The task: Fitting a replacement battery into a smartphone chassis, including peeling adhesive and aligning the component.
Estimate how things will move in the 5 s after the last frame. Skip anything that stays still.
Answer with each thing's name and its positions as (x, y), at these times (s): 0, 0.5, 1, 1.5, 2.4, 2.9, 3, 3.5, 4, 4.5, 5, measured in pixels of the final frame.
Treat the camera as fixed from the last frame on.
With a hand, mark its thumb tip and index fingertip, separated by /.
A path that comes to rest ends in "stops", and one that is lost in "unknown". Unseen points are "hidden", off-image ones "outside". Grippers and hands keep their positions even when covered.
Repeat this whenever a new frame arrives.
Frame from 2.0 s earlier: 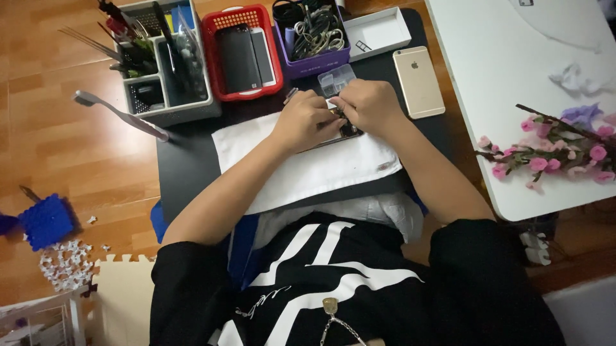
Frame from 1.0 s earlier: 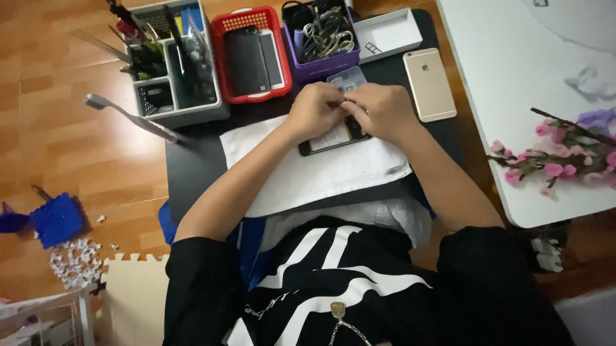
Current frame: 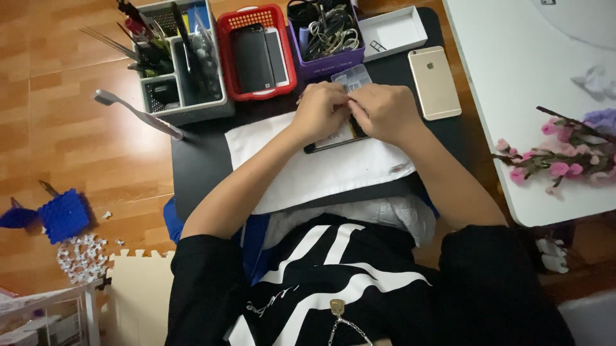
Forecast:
opened black smartphone with exposed battery: (338, 136) (338, 136) (338, 136) (338, 136) (343, 127) (344, 126) (344, 127) (344, 127) (342, 124) stops
small thin metal tool: hidden hidden hidden hidden (361, 94) (360, 86) (360, 86) (356, 86) (359, 79) (363, 78) (364, 76)
left hand: (347, 108)/(350, 109) (352, 103)/(345, 110) (347, 105)/(341, 114) (343, 106)/(342, 116) (349, 147)/(345, 127) (348, 145)/(346, 126) (348, 145)/(346, 125) (348, 145)/(346, 126) (344, 141)/(340, 125) stops
right hand: (350, 100)/(356, 103) (353, 103)/(359, 108) (353, 103)/(363, 109) (352, 103)/(362, 109) (356, 97)/(356, 95) (347, 83)/(346, 85) (345, 84)/(344, 84) (344, 85)/(343, 84) (352, 78)/(349, 77) (357, 77)/(353, 76) (358, 76)/(354, 75)

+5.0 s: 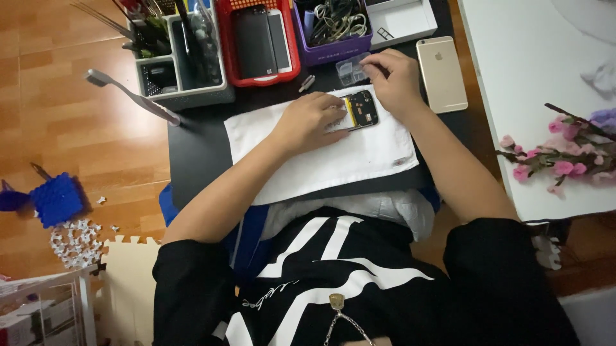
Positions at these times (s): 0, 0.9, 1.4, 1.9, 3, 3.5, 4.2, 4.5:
small thin metal tool: (371, 65) (355, 74) (336, 95) stops
left hand: (347, 133)/(343, 115) (340, 103)/(334, 93) (339, 104)/(332, 95) (331, 100)/(332, 94) (336, 102)/(334, 98) stops
right hand: (364, 65)/(360, 64) (359, 69)/(358, 70) (344, 84)/(341, 86) (346, 84)/(343, 88) (342, 88)/(341, 89) stops

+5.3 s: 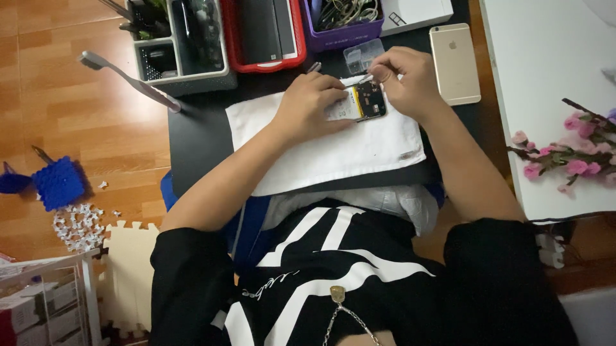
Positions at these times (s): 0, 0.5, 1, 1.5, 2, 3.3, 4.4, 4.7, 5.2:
small thin metal tool: (367, 78) (383, 75) (379, 72) (385, 77) (384, 77) (373, 90) stops
right hand: (374, 65)/(372, 73) (381, 64)/(394, 82) (374, 74)/(386, 87) (379, 77)/(403, 93) (377, 78)/(393, 96) (368, 91)/(381, 95) (377, 90)/(373, 90) (374, 95)/(373, 89) (367, 96)/(373, 95)

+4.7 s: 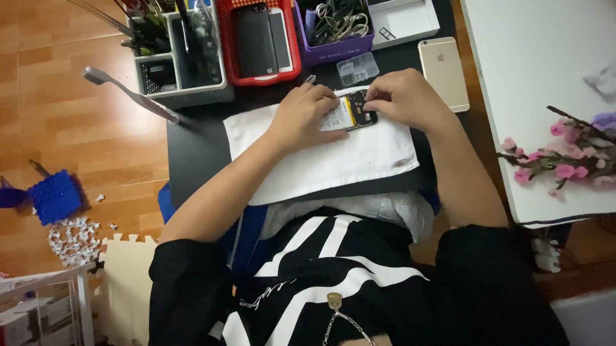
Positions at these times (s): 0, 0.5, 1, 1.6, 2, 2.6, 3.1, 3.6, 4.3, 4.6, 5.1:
right hand: (367, 105)/(367, 98) (361, 105)/(367, 104) (369, 104)/(364, 107) (364, 106)/(367, 105) (361, 101)/(368, 105) (358, 97)/(373, 106) (352, 93)/(376, 108) (359, 97)/(371, 111) (362, 106)/(370, 113) (362, 105)/(373, 112) (362, 101)/(376, 115)

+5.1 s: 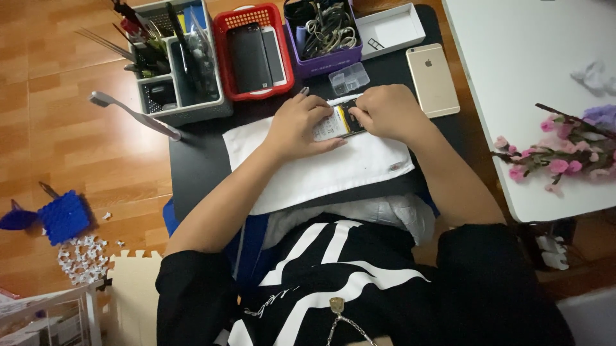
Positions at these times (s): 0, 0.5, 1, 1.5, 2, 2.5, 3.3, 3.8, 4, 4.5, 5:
right hand: (354, 108)/(369, 120) (353, 96)/(375, 117) (358, 106)/(376, 122) (358, 99)/(374, 116) (354, 108)/(365, 113) (351, 106)/(372, 119) (360, 107)/(377, 119) (360, 104)/(378, 124) (357, 102)/(379, 122) (356, 100)/(380, 123) (363, 78)/(369, 89)

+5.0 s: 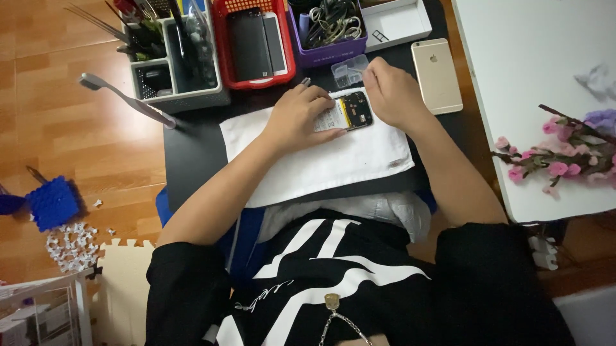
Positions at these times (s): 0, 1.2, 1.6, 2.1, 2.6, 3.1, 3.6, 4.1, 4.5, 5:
right hand: (366, 71)/(371, 83) (357, 78)/(352, 76) (357, 79)/(352, 76) (363, 73)/(358, 72) (361, 72)/(356, 70) (362, 70)/(356, 67) (358, 75)/(352, 74) (358, 76)/(352, 74) (358, 73)/(353, 72) (365, 72)/(362, 73)

